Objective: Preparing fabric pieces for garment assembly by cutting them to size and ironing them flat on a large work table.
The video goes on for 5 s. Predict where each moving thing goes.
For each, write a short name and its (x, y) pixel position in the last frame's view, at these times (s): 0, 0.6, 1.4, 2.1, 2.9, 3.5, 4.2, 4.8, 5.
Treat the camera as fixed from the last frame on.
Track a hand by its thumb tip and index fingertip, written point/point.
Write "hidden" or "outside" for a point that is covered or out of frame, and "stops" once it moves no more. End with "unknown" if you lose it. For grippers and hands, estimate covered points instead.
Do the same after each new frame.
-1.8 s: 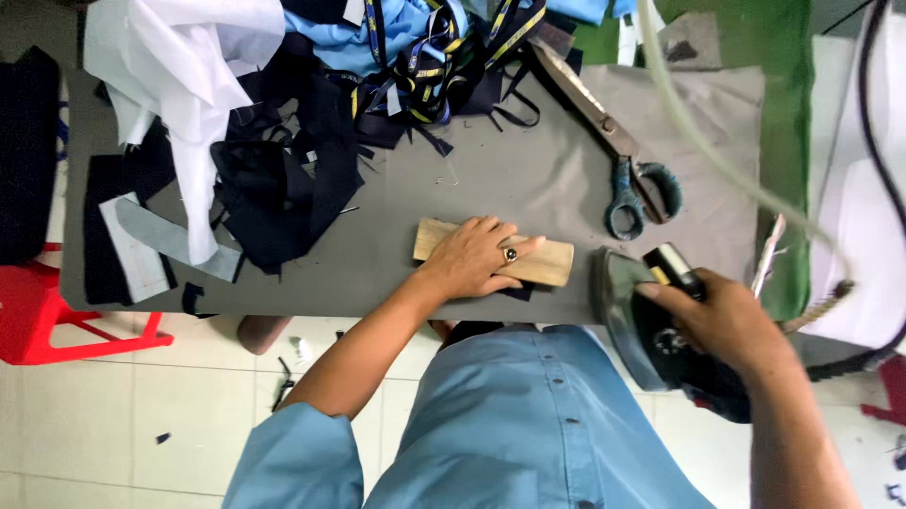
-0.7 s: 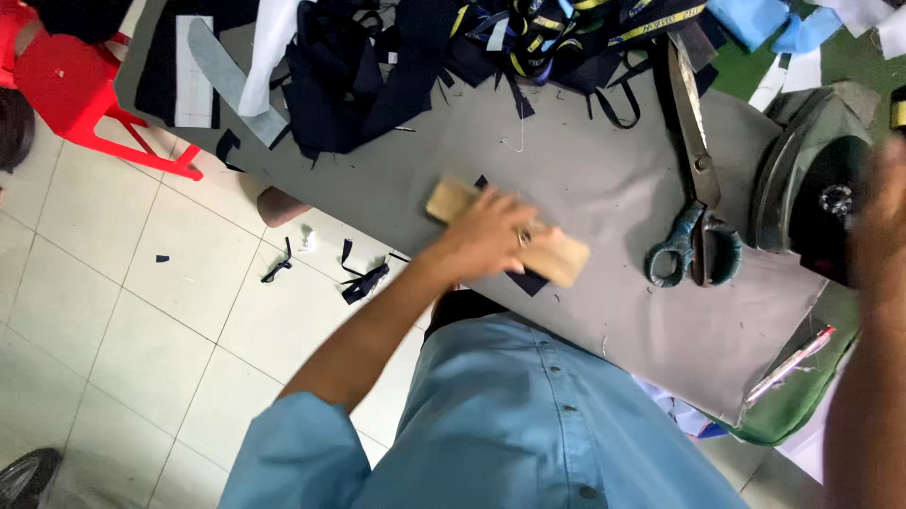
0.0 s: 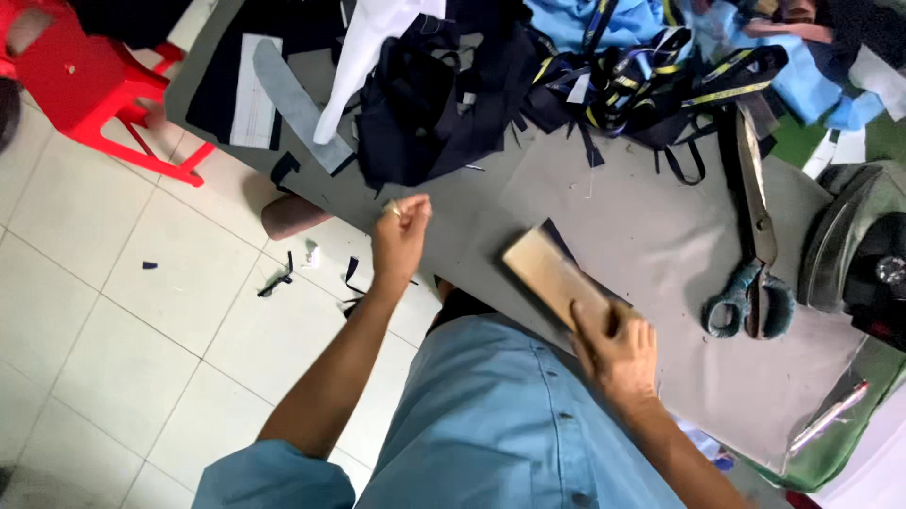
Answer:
wooden block: (563, 283) (638, 239) (642, 244) (707, 202) (703, 169) (712, 185) stops
small navy fabric piece: (555, 240) (576, 294) (284, 133) (282, 103) stops
long L-shaped navy fabric strip: hidden hidden hidden (445, 127) (499, 188) (527, 207) (648, 308) (584, 272) (583, 257)
left hand: (433, 206)/(432, 196) (551, 257)/(544, 250) (292, 61)/(260, 11) (477, 68)/(469, 76) (589, 266)/(602, 242) (444, 195)/(458, 173) (545, 239)/(531, 247) (565, 258)/(551, 257) (552, 261)/(543, 258)
right hand: (573, 325)/(577, 297) (613, 284)/(649, 257) (526, 258)/(532, 243) (676, 234)/(755, 220) (680, 200)/(757, 189) (577, 263)/(612, 236) unknown

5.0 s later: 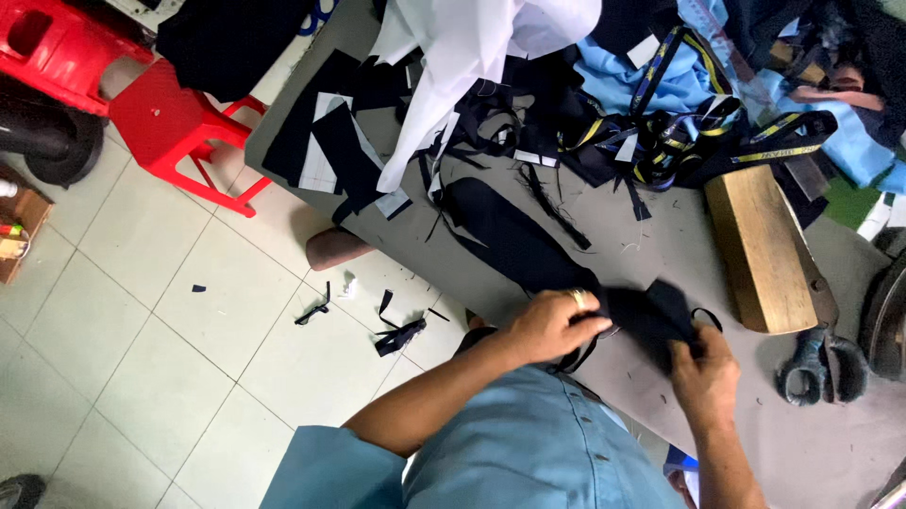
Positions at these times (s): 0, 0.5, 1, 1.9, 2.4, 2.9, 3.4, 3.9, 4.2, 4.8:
long L-shaped navy fabric strip: (634, 314) (637, 326) (681, 356) (694, 339) (697, 343) (721, 413) stops
wide navy fabric panel: hidden hidden (580, 202) (591, 197) (606, 211) (695, 315) (667, 282) (597, 278) (599, 274) (608, 284)
white fabric: (470, 42) (470, 42) (470, 42) outside (559, 76) stops
bunch of navy fabric scraps: (495, 134) (495, 134) (514, 222) (596, 326) stops
left hand: (606, 319)/(596, 315) (586, 158)/(590, 117) (669, 335)/(664, 301) outside (593, 200)/(585, 192) (678, 321)/(682, 295) (508, 204)/(525, 197) (459, 207)/(459, 204) (443, 198)/(440, 195) (493, 214)/(483, 212)
right hand: (678, 344)/(682, 333) (681, 377)/(682, 397) (704, 387)/(702, 407) (692, 387)/(728, 373) (678, 355)/(715, 335) (766, 341)/(785, 332) (778, 406)/(781, 402) (725, 352)/(725, 352) (713, 349)/(722, 366) (734, 374)/(729, 399)

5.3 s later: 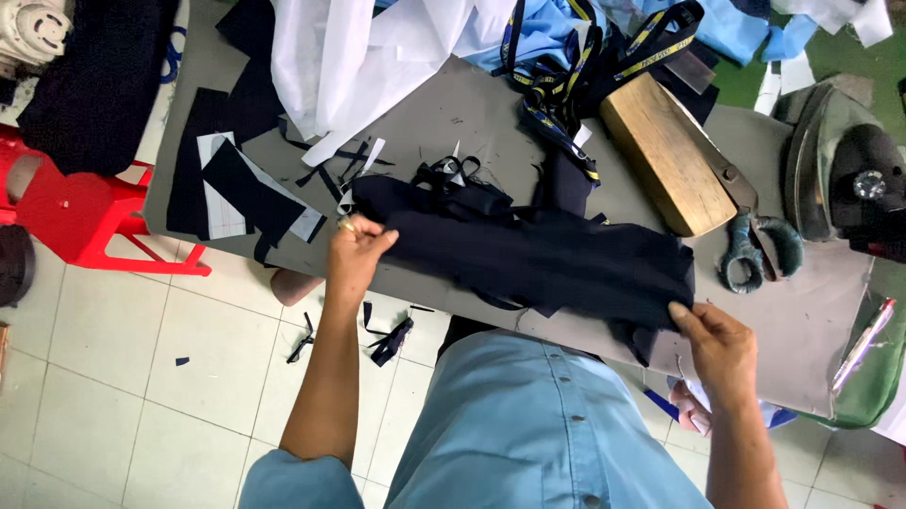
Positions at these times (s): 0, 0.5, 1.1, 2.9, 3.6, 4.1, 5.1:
long L-shaped navy fabric strip: (637, 339) hidden hidden hidden (697, 259) (692, 264) (782, 129)
wide navy fabric panel: (535, 263) (542, 274) (527, 80) hidden hidden hidden hidden
bunch of navy fabric scraps: (460, 198) (460, 198) (460, 198) (444, 158) (586, 46) stops
left hand: (395, 234)/(384, 236) (410, 260)/(404, 255) (338, 74)/(333, 70) (448, 170)/(440, 150) (608, 317)/(599, 257) (395, 209)/(383, 178) (436, 2)/(432, 5)
right hand: (673, 308)/(677, 326) (639, 324)/(651, 327) (643, 113)/(656, 117) unknown

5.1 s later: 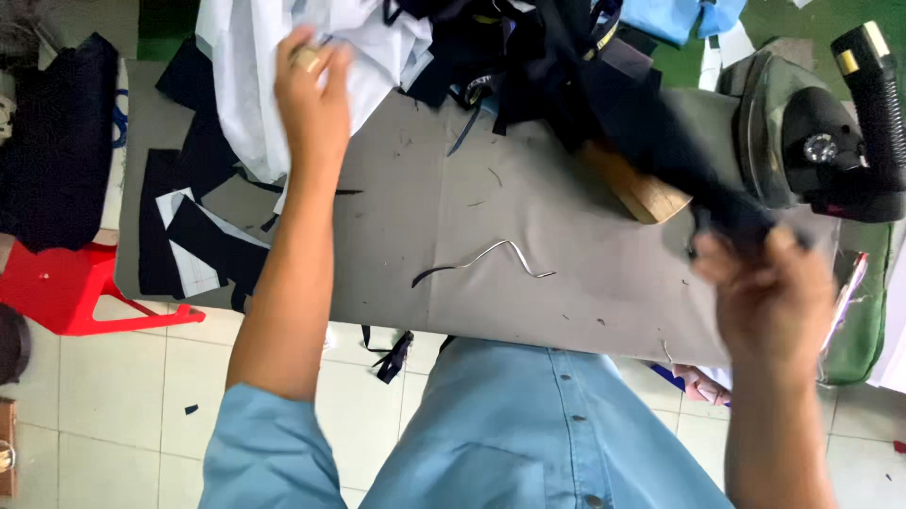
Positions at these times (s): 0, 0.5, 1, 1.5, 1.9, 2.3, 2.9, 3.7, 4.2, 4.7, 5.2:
large tailor's scissors: (686, 191) (686, 191) (686, 191) (686, 191) (686, 191) (686, 191) (686, 191) (708, 266) (351, 423) (315, 381) (486, 421)
long L-shaped navy fabric strip: (665, 148) (652, 203) (617, 294) (598, 154) (561, 271) (557, 289) (582, 303) (588, 295) (597, 286) stops
thin black-and-white fabric trimming: (488, 254) (439, 245) (405, 175) stops
left hand: (344, 51)/(344, 52) (476, 244)/(491, 211) (595, 191)/(601, 190) (186, 73)/(204, 52) (337, 254)/(327, 264) (325, 255)/(295, 249) (289, 263)/(280, 260) (359, 280)/(359, 258) (343, 272)/(347, 253) (353, 271)/(341, 274) (411, 252)/(411, 231)
right hand: (769, 242)/(753, 225) (680, 295)/(657, 305) (671, 403)/(652, 427) (761, 221)/(765, 176) (613, 298)/(621, 313) (620, 308)/(632, 317) (674, 311)/(687, 319) (725, 333)/(754, 283) (426, 494)/(419, 486) (367, 426)/(371, 401) (516, 459)/(516, 448)

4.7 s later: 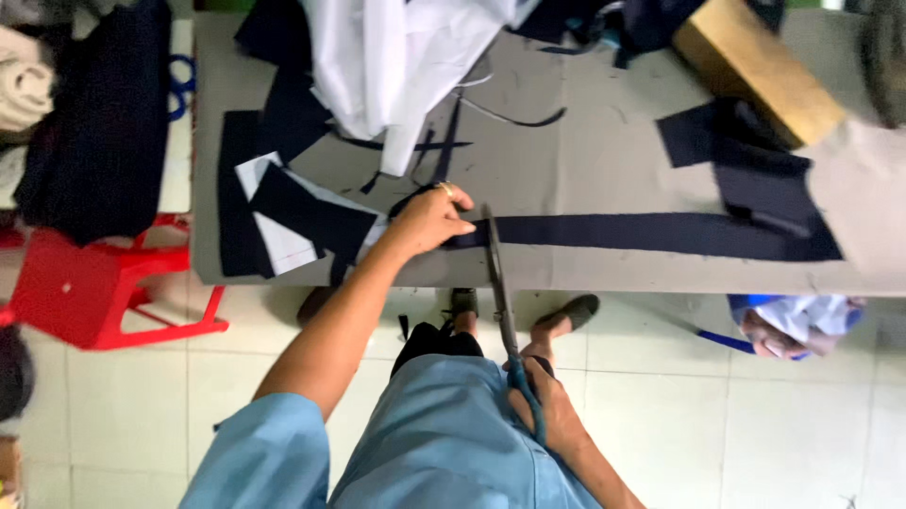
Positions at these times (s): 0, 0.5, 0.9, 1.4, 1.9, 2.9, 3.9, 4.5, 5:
wooden block: (757, 71) (757, 71) (757, 71) (786, 21) (785, 13) (773, 17) stops
large tailor's scissors: (507, 328) (710, 346) outside outside outside (895, 234) outside outside outside
long L-shaped navy fabric strip: (701, 233) (701, 233) (730, 235) (744, 224) (791, 206) (826, 213) (826, 213) (771, 209) (772, 212)
left hand: (472, 227)/(456, 233) (554, 194)/(554, 171) (707, 126)/(714, 106) (738, 54)/(739, 34) (865, 85)/(870, 40) (666, 234)/(607, 234) (788, 272)/(778, 273) (806, 261)/(787, 261) (814, 263)/(797, 262)
right hand: (511, 392)/(505, 367) (687, 410)/(678, 400) outside outside outside outside outside unknown

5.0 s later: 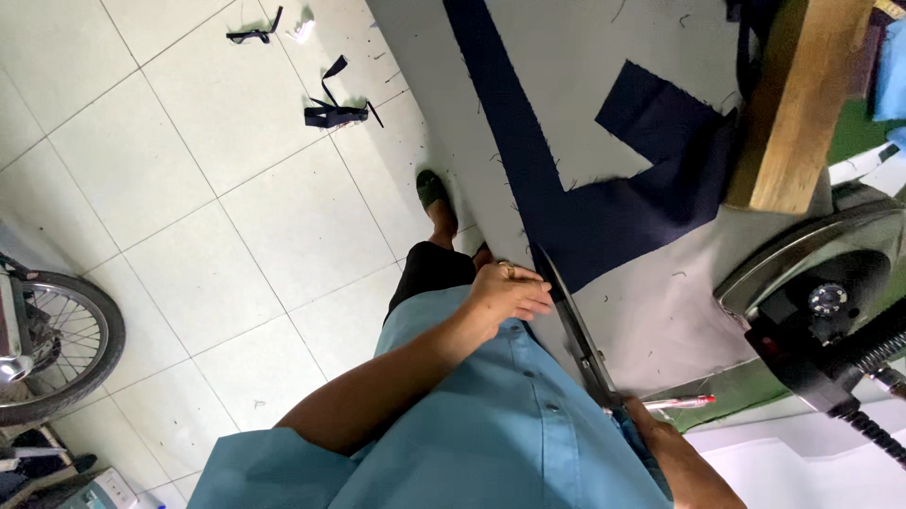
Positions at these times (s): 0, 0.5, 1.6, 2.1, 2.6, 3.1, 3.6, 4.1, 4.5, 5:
large tailor's scissors: (595, 365) (585, 347) (552, 274) (566, 344) (659, 407) (635, 373) (631, 363) (616, 335) (606, 317) (589, 279)
left hand: (546, 286)/(546, 283) (548, 292)/(544, 292) (544, 296)/(541, 297) (386, 215)/(387, 214) (572, 278)/(572, 199) (571, 297)/(535, 202) (570, 297)/(530, 201) stops
right hand: (603, 409)/(614, 451) (601, 413)/(592, 392) (571, 349)/(572, 347) (604, 413)/(600, 380) (688, 505)/(678, 458) (652, 455)/(656, 415) (646, 441)/(644, 410) (627, 415)/(624, 384) (619, 397)/(614, 378) (604, 374)/(601, 369)

